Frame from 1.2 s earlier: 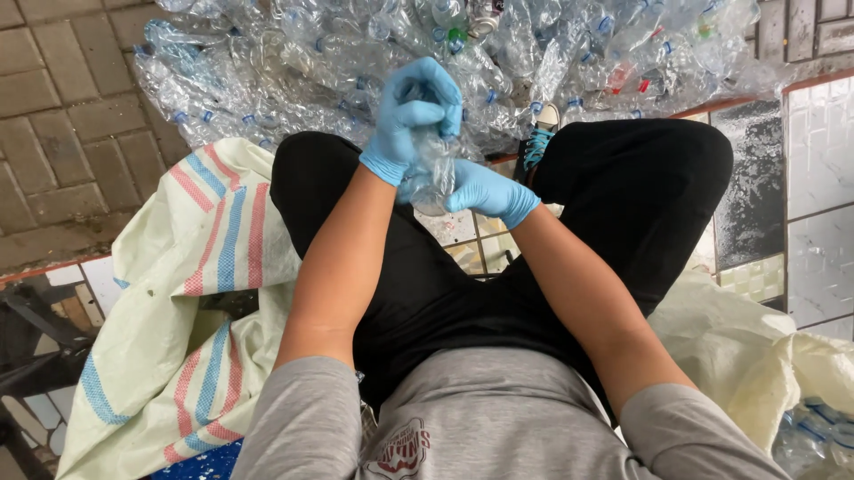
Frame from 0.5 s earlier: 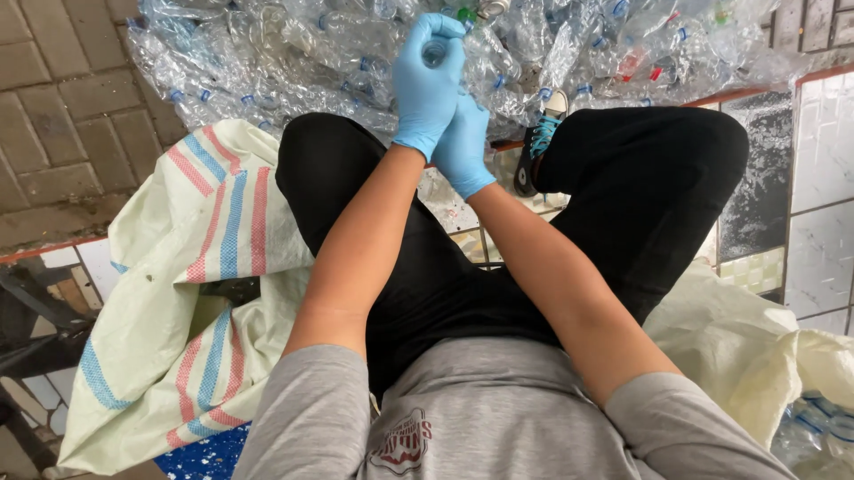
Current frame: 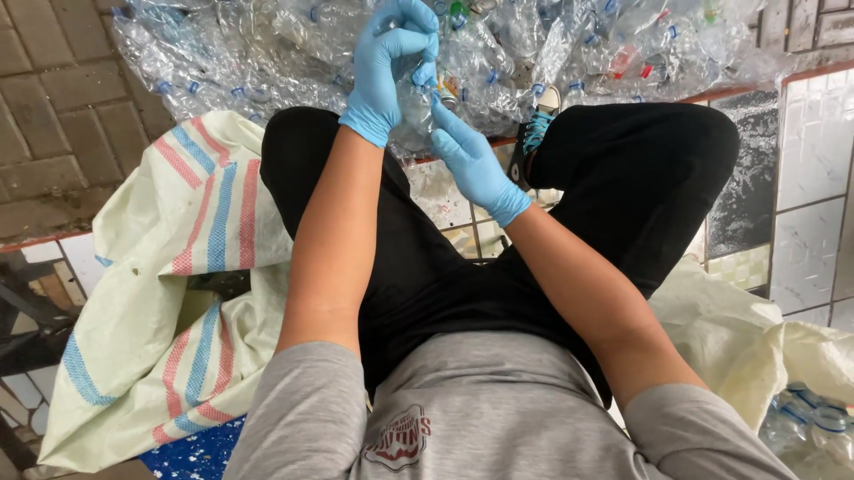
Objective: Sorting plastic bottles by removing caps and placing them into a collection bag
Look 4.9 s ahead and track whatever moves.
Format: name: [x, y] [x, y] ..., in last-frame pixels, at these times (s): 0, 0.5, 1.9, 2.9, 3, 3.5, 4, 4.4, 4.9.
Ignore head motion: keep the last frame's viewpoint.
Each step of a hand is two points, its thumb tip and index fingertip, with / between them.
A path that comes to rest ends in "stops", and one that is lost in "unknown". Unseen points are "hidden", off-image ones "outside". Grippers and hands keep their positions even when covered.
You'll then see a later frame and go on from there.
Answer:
clear plastic bottle: [418, 91] [432, 148] [436, 127] [424, 68] [420, 60] [468, 69] [180, 379] [184, 417] [226, 391]
blue plastic bottle label: hidden hidden hidden hidden hidden [447, 53] [217, 292] [210, 366] [158, 433]
left hand: [431, 44]/[428, 32] [463, 110]/[470, 104] [463, 75]/[477, 69] [421, 22]/[433, 41] [415, 19]/[417, 47] [406, 98]/[401, 78] [156, 406]/[124, 375] [281, 352]/[136, 369] [133, 468]/[149, 429]
right hand: [435, 134]/[437, 104] [437, 186]/[414, 172] [434, 153]/[424, 143] [439, 82]/[438, 93] [438, 79]/[437, 87] [446, 80]/[466, 30] [225, 243]/[160, 233] [204, 316]/[149, 316] [241, 312]/[207, 309]

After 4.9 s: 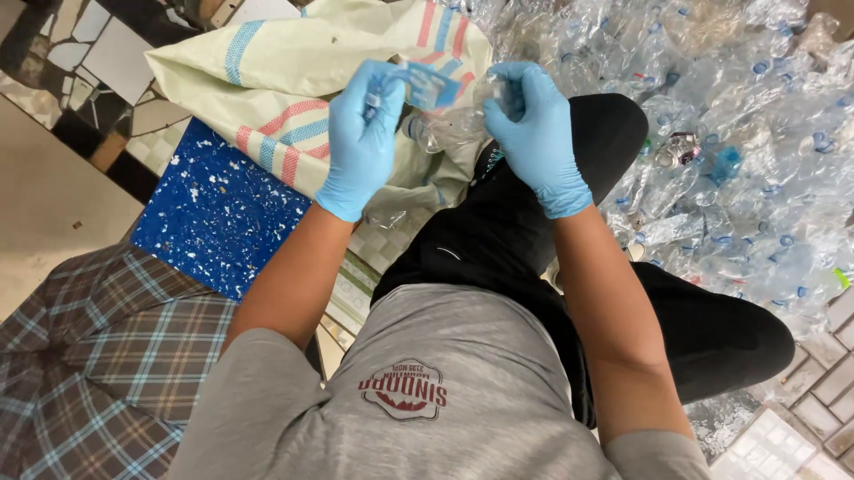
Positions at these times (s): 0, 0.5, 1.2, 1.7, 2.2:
clear plastic bottle: [460, 120] [424, 86] [355, 123] hidden hidden
blue plastic bottle label: [427, 85] [361, 68] [361, 75] [426, 88] [511, 69]
left hand: [401, 81]/[412, 80] [333, 73]/[336, 89] [329, 78]/[338, 91] [405, 115]/[412, 102] [390, 146]/[385, 121]
right hand: [495, 101]/[492, 73] [458, 97]/[468, 52] [437, 97]/[426, 70] [448, 93]/[447, 89] [538, 76]/[535, 78]

